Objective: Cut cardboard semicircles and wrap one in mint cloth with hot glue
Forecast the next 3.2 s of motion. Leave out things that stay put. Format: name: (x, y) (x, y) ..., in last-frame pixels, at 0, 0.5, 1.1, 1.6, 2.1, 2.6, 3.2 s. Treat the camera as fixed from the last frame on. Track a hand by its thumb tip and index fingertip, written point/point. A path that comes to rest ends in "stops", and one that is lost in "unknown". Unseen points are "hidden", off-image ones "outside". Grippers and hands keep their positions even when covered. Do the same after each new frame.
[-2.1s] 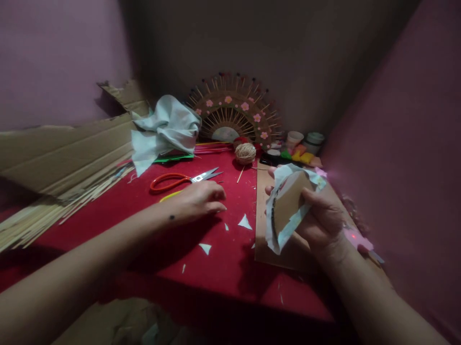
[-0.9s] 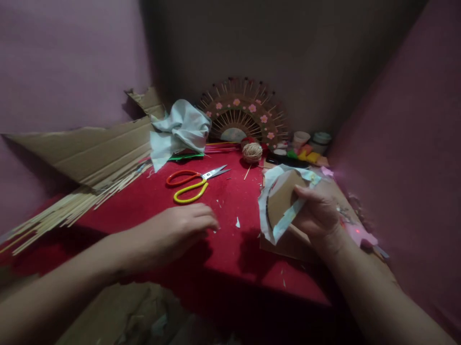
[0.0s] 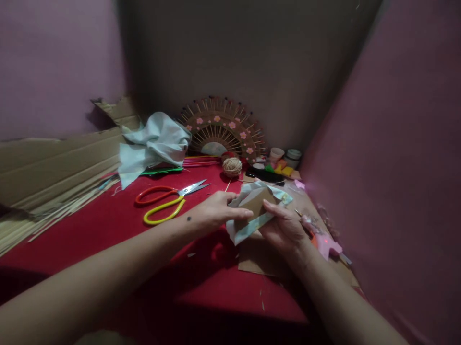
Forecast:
cardboard semicircle wrapped in mint cloth: (254, 208) (251, 204) (253, 202) (263, 197) stops
left hand: (255, 214)/(254, 210) (249, 207)/(246, 205) (257, 219)/(254, 199) (251, 210)/(247, 195) (250, 214)/(244, 193) (255, 213)/(246, 195) (246, 217)/(243, 202)
right hand: (261, 200)/(256, 186) (265, 200)/(257, 183) (250, 208)/(252, 201) (258, 197)/(263, 197) (262, 195)/(265, 186) (259, 195)/(262, 191) (263, 195)/(272, 192)

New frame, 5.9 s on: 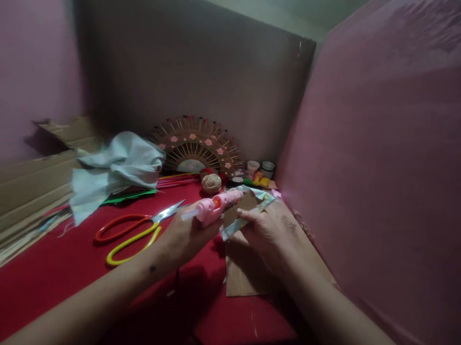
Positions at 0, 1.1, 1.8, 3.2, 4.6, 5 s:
cardboard semicircle wrapped in mint cloth: (246, 208) (246, 215) (247, 212) (254, 206) (257, 203) (258, 202)
pink hot glue gun: hidden (218, 214) (210, 216) (214, 220) (215, 224) (217, 226)
right hand: (238, 211)/(241, 192) (237, 220)/(236, 199) (242, 214)/(245, 199) (250, 207)/(257, 203) (252, 205)/(258, 197) (254, 203)/(260, 196)

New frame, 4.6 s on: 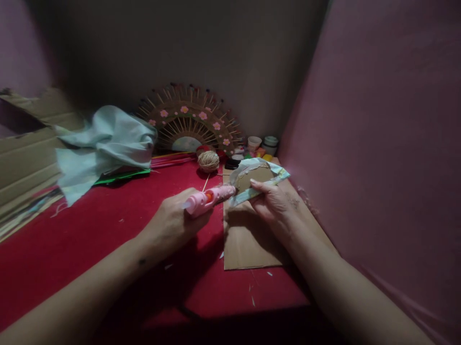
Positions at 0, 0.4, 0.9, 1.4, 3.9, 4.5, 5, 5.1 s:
cardboard semicircle wrapped in mint cloth: (255, 178) (257, 178) (259, 176) (261, 175) (290, 161) (245, 169) (240, 172) (241, 173)
pink hot glue gun: (205, 200) (207, 203) (208, 205) hidden hidden (307, 220) stops
right hand: (249, 181)/(257, 172) (251, 179)/(259, 171) (255, 178)/(264, 171) (255, 177)/(265, 172) (285, 162)/(294, 152) (242, 170)/(250, 160) (239, 174)/(248, 170) (238, 174)/(248, 173)

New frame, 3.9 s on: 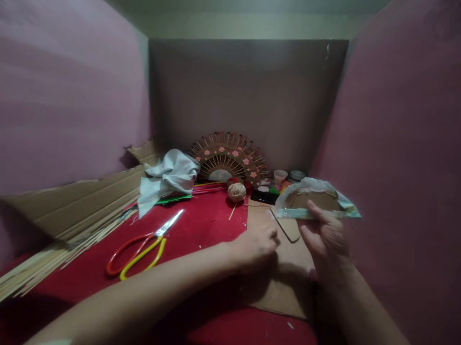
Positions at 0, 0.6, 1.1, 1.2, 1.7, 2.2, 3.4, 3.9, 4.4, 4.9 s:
cardboard semicircle wrapped in mint cloth: (313, 200) (269, 203) (265, 206) (265, 207) (265, 209) (267, 212) (266, 214) (264, 216) (260, 219) (261, 219)
left hand: (265, 244)/(264, 251) (240, 219)/(239, 225) (246, 228)/(240, 235) (245, 228)/(239, 235) (243, 228)/(239, 236) (239, 235)/(245, 238) (250, 230)/(245, 236) (244, 213)/(242, 220) (243, 221)/(239, 225) (234, 212)/(234, 212)
right hand: (307, 201)/(317, 192) (266, 204)/(274, 196) (264, 207)/(273, 205) (263, 208)/(272, 207) (258, 211)/(268, 209) (260, 212)/(270, 213) (261, 215)/(271, 214) (258, 216)/(264, 207) (253, 221)/(259, 211) (254, 220)/(258, 211)

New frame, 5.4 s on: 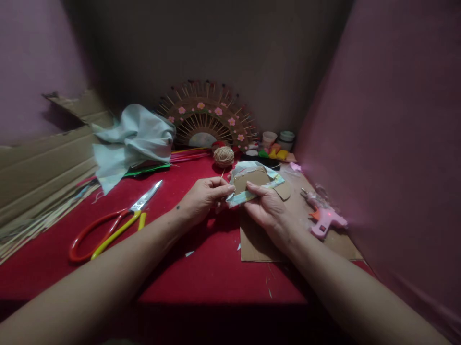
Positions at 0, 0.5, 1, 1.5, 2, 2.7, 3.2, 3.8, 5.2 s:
left hand: (237, 187)/(229, 194) (234, 183)/(233, 195) (238, 198)/(234, 195) (238, 201)/(232, 199) (234, 203)/(225, 191) (232, 195)/(236, 194) (235, 199)/(233, 196) (241, 202)/(229, 178) (230, 186)/(223, 181)
right hand: (244, 183)/(247, 174) (246, 182)/(249, 173) (248, 183)/(250, 173) (244, 185)/(249, 179) (244, 187)/(249, 180) (253, 180)/(258, 170) (248, 184)/(252, 174) (243, 187)/(246, 176) (241, 189)/(244, 178)

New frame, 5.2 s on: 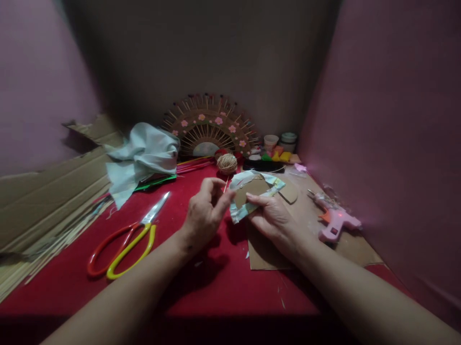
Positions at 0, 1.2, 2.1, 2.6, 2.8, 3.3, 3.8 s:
cardboard semicircle wrapped in mint cloth: (252, 193) (246, 200) (254, 191) (254, 191) (254, 191) (252, 194) (244, 200)
left hand: (233, 193)/(226, 189) (220, 181)/(222, 175) (228, 194)/(224, 192) (228, 189)/(221, 198) (228, 186)/(218, 201) (239, 198)/(228, 207) (224, 178)/(225, 188)
right hand: (245, 195)/(247, 184) (238, 205)/(235, 185) (246, 195)/(240, 177) (246, 195)/(241, 176) (246, 195)/(241, 175) (242, 197)/(237, 181) (238, 206)/(234, 185)

